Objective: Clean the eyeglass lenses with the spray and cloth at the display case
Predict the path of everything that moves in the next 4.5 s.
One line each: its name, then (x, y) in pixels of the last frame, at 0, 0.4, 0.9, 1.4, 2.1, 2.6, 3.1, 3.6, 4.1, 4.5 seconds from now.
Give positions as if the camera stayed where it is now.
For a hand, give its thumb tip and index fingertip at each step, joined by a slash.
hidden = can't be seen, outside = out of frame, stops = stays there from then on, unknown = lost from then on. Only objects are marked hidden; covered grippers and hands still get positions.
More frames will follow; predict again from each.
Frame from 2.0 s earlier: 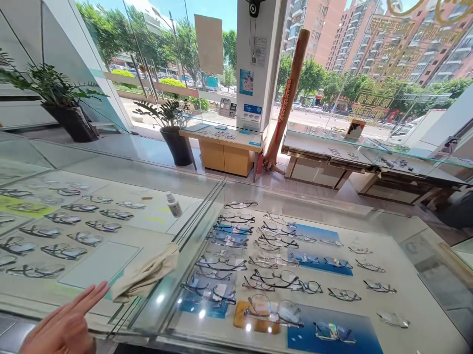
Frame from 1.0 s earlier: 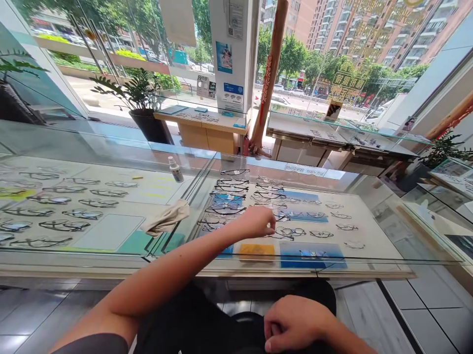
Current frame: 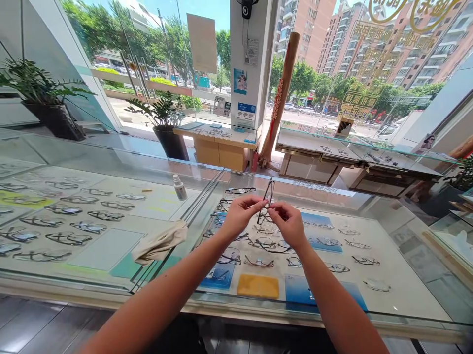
thin dark-framed eyeglasses: (266, 202) (266, 200) (260, 198) (263, 200) (267, 202) (245, 185) (267, 207) (280, 202) (299, 191) (299, 192)
small spray bottle: (179, 187) (179, 187) (179, 187) (179, 187) (179, 187) (179, 187) (179, 187) (179, 187) (179, 183) (193, 171)
left hand: (267, 203)/(266, 205) (266, 203)/(266, 204) (260, 200)/(260, 203) (263, 203)/(263, 205) (266, 204)/(264, 206) (248, 186)/(246, 189) (268, 208)/(266, 211) (249, 191)/(249, 182) (193, 184)/(166, 176) (206, 170)/(203, 173)
right hand: (269, 211)/(268, 212) (273, 208)/(273, 211) (297, 199)/(294, 197) (292, 200)/(296, 195) (282, 205)/(287, 191) (276, 205)/(278, 205) (263, 215)/(262, 209) (275, 210)/(272, 204) (293, 202)/(288, 200) (293, 201)/(288, 199)

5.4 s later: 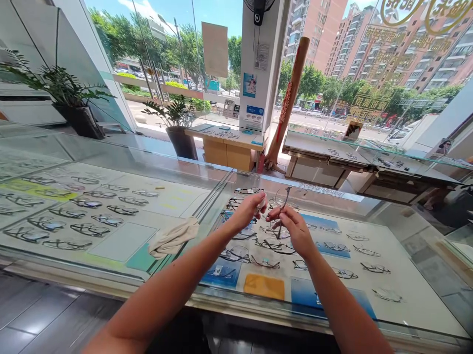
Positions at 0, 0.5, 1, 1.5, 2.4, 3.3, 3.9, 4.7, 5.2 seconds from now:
thin dark-framed eyeglasses: (282, 210) (280, 212) (296, 203) (304, 202) stops
small spray bottle: (262, 204) (263, 207) (274, 209) (220, 172) (198, 183) stops
beige cleaning cloth: (174, 238) (174, 238) (174, 238) (174, 238) (174, 238) (163, 251) (157, 260) stops
left hand: (266, 192)/(265, 211) (267, 195)/(264, 211) (275, 205)/(265, 218) (229, 179)/(225, 174) (207, 191)/(198, 183) (183, 228)/(180, 229) (176, 244)/(174, 241) unknown
right hand: (280, 214)/(272, 218) (279, 215)/(270, 220) (294, 203)/(285, 206) (304, 199)/(293, 201) (308, 198)/(300, 199) stops

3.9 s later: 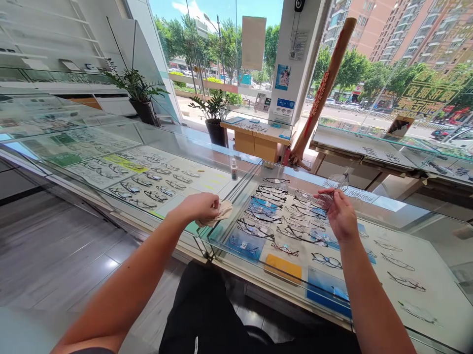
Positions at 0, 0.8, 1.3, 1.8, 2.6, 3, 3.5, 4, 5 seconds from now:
thin dark-framed eyeglasses: (333, 193) (334, 192) (334, 193) (332, 193) (323, 186) (320, 192) (309, 195) (319, 184) (330, 162)
beige cleaning cloth: (217, 212) (216, 212) (215, 213) (216, 209) (307, 175) (319, 178) (313, 182) (319, 179) (323, 158)
right hand: (335, 191)/(326, 191) (335, 191)/(326, 191) (334, 192)/(325, 192) (331, 193)/(322, 193) (325, 185)/(314, 189) (318, 188)/(308, 194) (307, 194)/(299, 202) (318, 186)/(311, 195) (332, 162)/(324, 175)

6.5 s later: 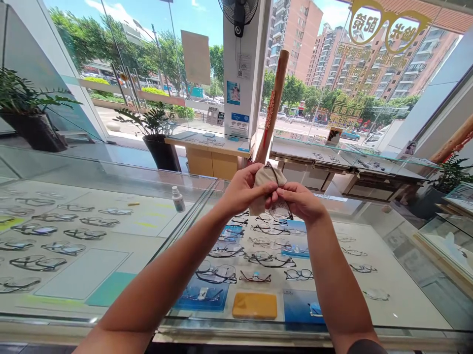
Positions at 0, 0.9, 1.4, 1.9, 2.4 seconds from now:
thin dark-framed eyeglasses: (278, 191) (272, 192) (276, 190) (275, 189) (299, 178)
left hand: (281, 187)/(273, 182) (267, 165)/(264, 182) (278, 184)/(269, 179) (267, 164)/(268, 179) (265, 163)/(273, 170)
right hand: (277, 191)/(274, 200) (269, 190)/(267, 202) (275, 185)/(273, 198) (274, 185)/(272, 198) (301, 174)/(294, 184)

